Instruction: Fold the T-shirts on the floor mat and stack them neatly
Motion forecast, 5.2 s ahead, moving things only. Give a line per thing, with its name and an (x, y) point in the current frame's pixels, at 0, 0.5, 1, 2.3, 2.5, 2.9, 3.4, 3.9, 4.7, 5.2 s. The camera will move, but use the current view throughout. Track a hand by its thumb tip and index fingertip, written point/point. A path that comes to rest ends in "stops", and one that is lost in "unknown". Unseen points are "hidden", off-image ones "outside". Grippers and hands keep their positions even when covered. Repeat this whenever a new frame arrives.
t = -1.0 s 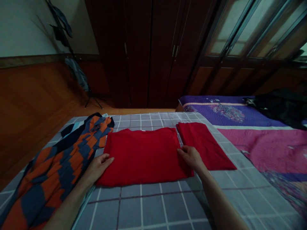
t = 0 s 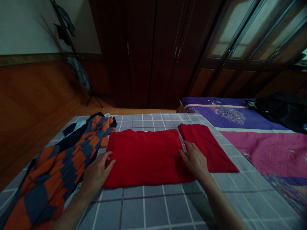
left hand: (115, 160)/(114, 155) (128, 174)/(130, 157) (131, 181)/(131, 159) (131, 184)/(131, 158) (131, 184)/(130, 159) (131, 182)/(130, 158) (131, 181)/(130, 158) (132, 181)/(131, 160) (163, 137)/(165, 133) (176, 132)/(175, 132)
right hand: (179, 151)/(180, 143) (150, 172)/(151, 154) (142, 171)/(144, 153) (110, 144)/(111, 134) (109, 143)/(110, 134) (115, 137)/(112, 134) (112, 135)/(114, 132) (106, 143)/(112, 129) (197, 175)/(197, 170) (200, 179)/(198, 183)

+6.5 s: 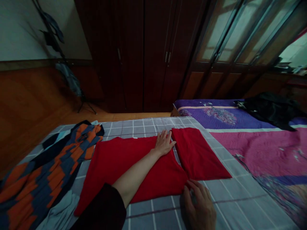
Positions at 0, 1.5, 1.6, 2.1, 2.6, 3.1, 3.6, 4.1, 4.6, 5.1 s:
red T-shirt: (134, 167) (109, 172) (108, 171) (106, 170) (107, 172) (109, 169) (111, 172) (112, 170) stops
left hand: (176, 143)/(171, 133) (78, 173)/(88, 167) (76, 170)/(86, 166) (84, 181)/(88, 164) (78, 186)/(88, 166) (107, 183)/(109, 163) (131, 163)/(135, 148) (139, 150)/(141, 139) (123, 145)/(124, 134) (74, 194)/(74, 186)
right hand: (185, 189)/(186, 183) (126, 154)/(133, 146) unknown

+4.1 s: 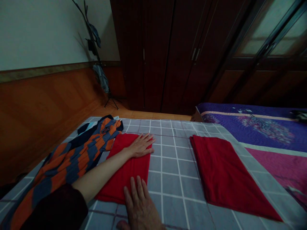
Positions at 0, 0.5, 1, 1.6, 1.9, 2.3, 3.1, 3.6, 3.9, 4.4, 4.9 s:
left hand: (154, 152)/(157, 141) (139, 143)/(141, 133) (95, 179)/(95, 171) (102, 180)/(106, 172) (128, 179)/(130, 160) (120, 190)/(118, 164) (119, 198)/(116, 163) (120, 200)/(118, 165) (120, 199)/(118, 165) (118, 196)/(117, 165) (107, 172)/(105, 159)
right hand: (115, 229)/(123, 188) (117, 228)/(123, 189) (131, 204)/(128, 191) (133, 207)/(130, 194) outside/(126, 191) (130, 208)/(130, 215) (126, 172)/(126, 156) (123, 152)/(127, 139) (121, 146)/(124, 136) (139, 156)/(142, 143) (144, 175)/(148, 176)

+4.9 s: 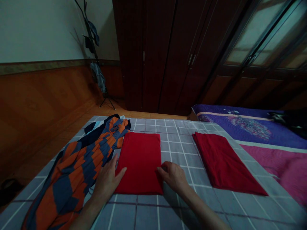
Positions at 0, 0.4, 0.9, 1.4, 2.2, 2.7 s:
red T-shirt: (140, 162) (139, 162) (141, 160) (176, 186) (230, 161) (227, 163)
left hand: (124, 167)/(118, 155) (123, 168)/(117, 172) (128, 163)/(124, 156) (147, 178)/(147, 168) (224, 167)/(216, 156) (222, 172)/(222, 164)
right hand: (159, 168)/(161, 169) (157, 176)/(161, 178) (161, 175)/(157, 166) (225, 197)/(208, 171) (265, 180)/(251, 169) (261, 180)/(253, 170)

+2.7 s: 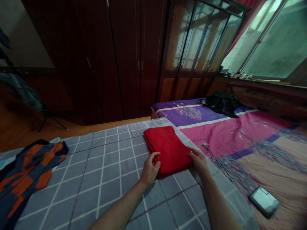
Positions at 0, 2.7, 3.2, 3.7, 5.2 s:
red T-shirt: (168, 149) (161, 139) stops
orange and blue striped T-shirt: (26, 172) outside outside hidden outside
left hand: (160, 161)/(161, 153) outside outside outside (48, 183)/(58, 176)

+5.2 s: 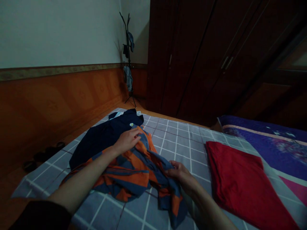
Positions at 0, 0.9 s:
orange and blue striped T-shirt: (134, 169) (169, 172)
left hand: (140, 137)/(143, 136) (145, 105)/(145, 107)
right hand: (166, 173)/(165, 168) (244, 160)/(237, 157)

